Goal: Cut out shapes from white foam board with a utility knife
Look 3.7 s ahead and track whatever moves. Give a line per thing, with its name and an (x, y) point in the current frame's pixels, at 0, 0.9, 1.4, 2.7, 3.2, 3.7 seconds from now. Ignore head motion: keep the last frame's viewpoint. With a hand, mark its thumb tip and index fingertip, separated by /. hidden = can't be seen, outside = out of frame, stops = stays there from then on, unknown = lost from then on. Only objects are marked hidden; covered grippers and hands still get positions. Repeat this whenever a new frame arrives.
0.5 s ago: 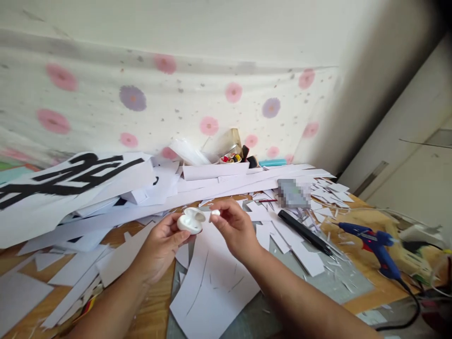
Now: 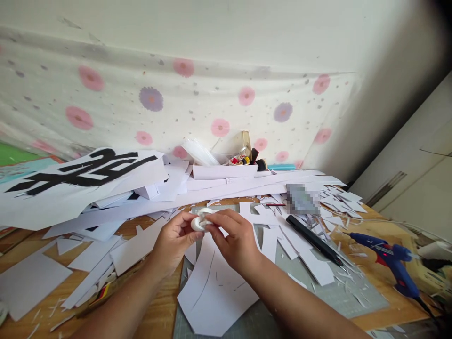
white earbud charging case: (201, 221) (199, 220) (199, 223) (56, 282) (117, 267) (137, 266)
white wireless earbud: hidden hidden hidden (113, 262) (137, 254) hidden
left hand: (206, 230)/(199, 220) (198, 229)/(192, 221) (197, 230)/(195, 223) (70, 286)/(51, 286) (126, 279)/(110, 267) (148, 278)/(129, 265)
right hand: (210, 224)/(202, 219) (214, 223)/(210, 221) (206, 214)/(208, 227) (116, 265)/(111, 266) (127, 271)/(127, 270) (136, 265)/(160, 259)

